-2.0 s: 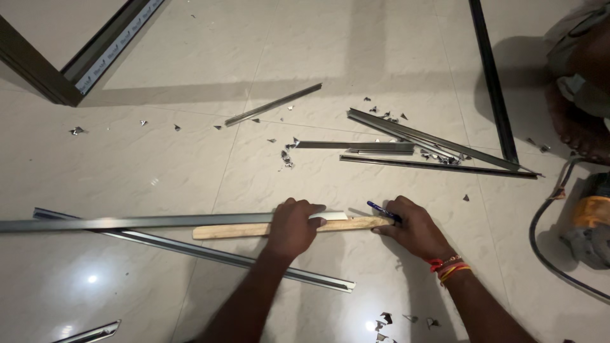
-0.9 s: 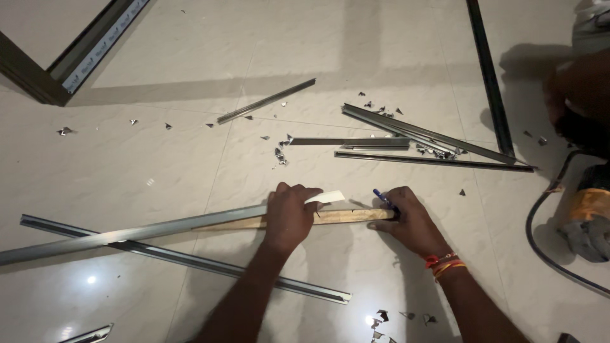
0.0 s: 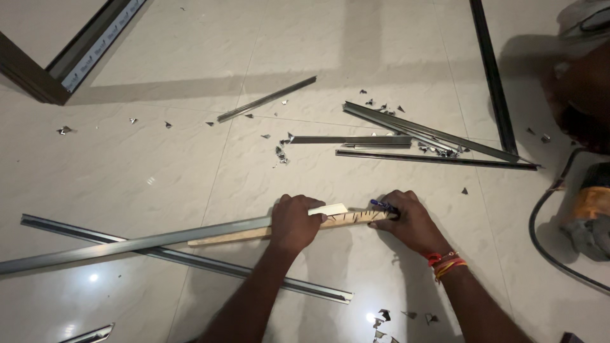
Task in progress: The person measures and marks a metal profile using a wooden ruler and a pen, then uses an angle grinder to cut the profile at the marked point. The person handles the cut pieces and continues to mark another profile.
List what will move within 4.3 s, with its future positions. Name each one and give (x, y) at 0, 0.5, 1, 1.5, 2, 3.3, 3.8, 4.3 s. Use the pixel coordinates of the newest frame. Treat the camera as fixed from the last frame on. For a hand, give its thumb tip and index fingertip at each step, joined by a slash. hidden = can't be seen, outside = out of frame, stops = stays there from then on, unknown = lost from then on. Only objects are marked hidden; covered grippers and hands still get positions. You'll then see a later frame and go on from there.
long silver metal profile: (173, 235) (148, 238) (62, 224) (64, 207) outside outside outside outside
notched wooden stick: (292, 228) (289, 228) (277, 219) (294, 204) (296, 182) (295, 206) stops
blue pen: (385, 206) (390, 200) (413, 174) (462, 142) (492, 80) (503, 218) hidden hidden
left hand: (324, 216)/(324, 208) (327, 216)/(323, 205) (324, 191)/(320, 184) (360, 163)/(351, 157) (373, 111)/(370, 99) (352, 152)/(347, 140) (334, 146)/(327, 133) (333, 191)/(328, 176)
right hand: (372, 227)/(378, 210) (375, 222)/(378, 204) (392, 204)/(397, 179) (439, 173)/(449, 151) (468, 125)/(468, 87) (480, 236)/(498, 238) unknown

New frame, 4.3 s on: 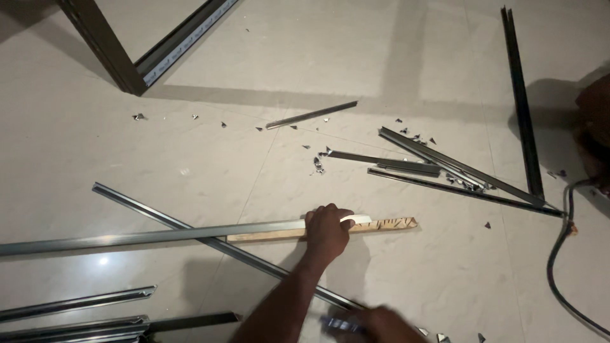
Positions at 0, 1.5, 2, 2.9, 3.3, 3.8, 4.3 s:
long silver metal profile: (186, 233) (207, 229) (205, 239) (221, 214) (241, 197) (238, 203) (244, 210)
blue pen: hidden (369, 239) (417, 220) (410, 197) (414, 188) (373, 210) (369, 216)
left hand: (352, 221)/(351, 215) (347, 225)/(351, 210) (358, 227)/(370, 210) (335, 210)/(328, 206) (349, 197)/(339, 195) (349, 203)/(340, 197) (351, 211)/(346, 201)

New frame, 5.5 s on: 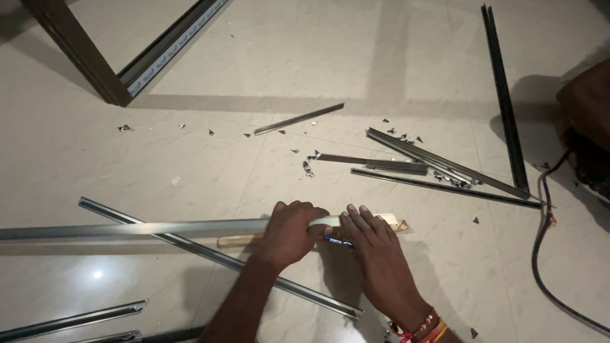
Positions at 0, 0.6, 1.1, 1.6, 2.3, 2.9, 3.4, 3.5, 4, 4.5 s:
long silver metal profile: (198, 227) (202, 221) (212, 219) (220, 223) (237, 248) (222, 251) (223, 251) (223, 251) (228, 249) (215, 253)
blue pen: (341, 242) (336, 237) (334, 233) (322, 238) (315, 266) (313, 267) (321, 265) (323, 264) (337, 254) (389, 236)
left hand: (328, 228)/(327, 219) (324, 224)/(321, 216) (323, 222)/(320, 216) (312, 226)/(311, 216) (305, 250)/(303, 235) (298, 253)/(299, 238) (303, 253)/(301, 239) (301, 252)/(300, 239) (308, 253)/(305, 238) (308, 254)/(303, 244)
right hand: (358, 252)/(344, 213) (353, 247)/(339, 210) (348, 245)/(338, 207) (340, 251)/(329, 211) (334, 279)/(324, 235) (331, 282)/(323, 238) (337, 278)/(331, 236) (338, 279)/(331, 236) (355, 273)/(343, 235) (373, 240)/(373, 232)

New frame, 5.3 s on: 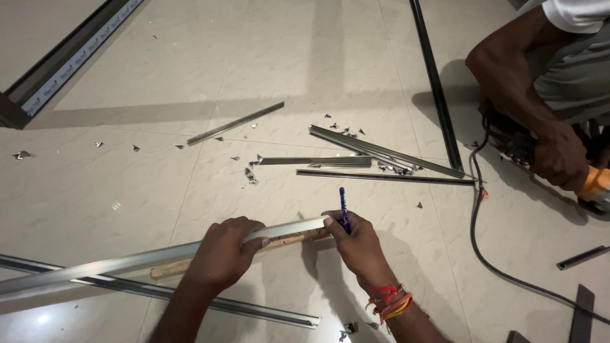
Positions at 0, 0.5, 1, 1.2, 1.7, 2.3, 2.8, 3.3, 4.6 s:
long silver metal profile: (166, 254) (160, 253) (156, 254) (157, 250) (154, 252) (143, 264) (146, 269) (167, 284) (193, 292)
blue pen: (344, 211) (343, 208) (351, 205) (348, 205) (350, 205) (352, 209) (351, 213) (360, 230) (370, 240)
left hand: (266, 240)/(262, 233) (262, 242)/(258, 233) (248, 246)/(250, 218) (249, 237)/(251, 225) (248, 239)/(249, 229) (246, 247)/(246, 239) (247, 253)/(248, 243) (258, 269)/(259, 257) (270, 279)/(272, 267)
right hand: (326, 219)/(322, 219) (326, 221)/(324, 215) (329, 224)/(330, 209) (331, 224)/(329, 210) (333, 220)/(330, 213) (334, 218)/(329, 223) (335, 223)/(330, 229) (343, 240)/(339, 242) (353, 250)/(349, 253)

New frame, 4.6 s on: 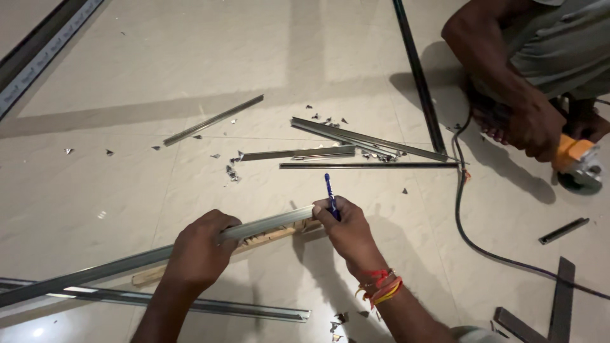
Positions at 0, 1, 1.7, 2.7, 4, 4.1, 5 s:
long silver metal profile: (159, 254) (155, 252) (152, 252) (151, 255) (149, 257) (149, 257) (177, 250)

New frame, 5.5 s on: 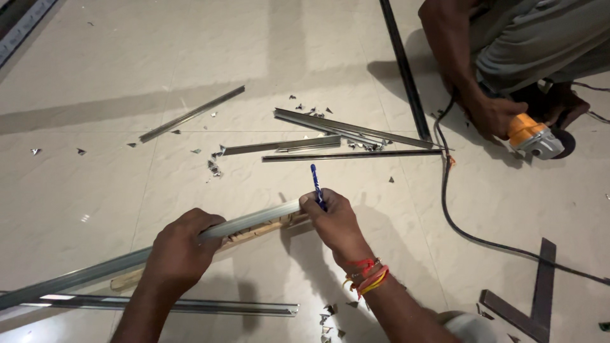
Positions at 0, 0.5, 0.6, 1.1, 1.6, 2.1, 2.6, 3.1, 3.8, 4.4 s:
long silver metal profile: (152, 253) (149, 254) (148, 255) (144, 257) (141, 256) (139, 256) (137, 257) stops

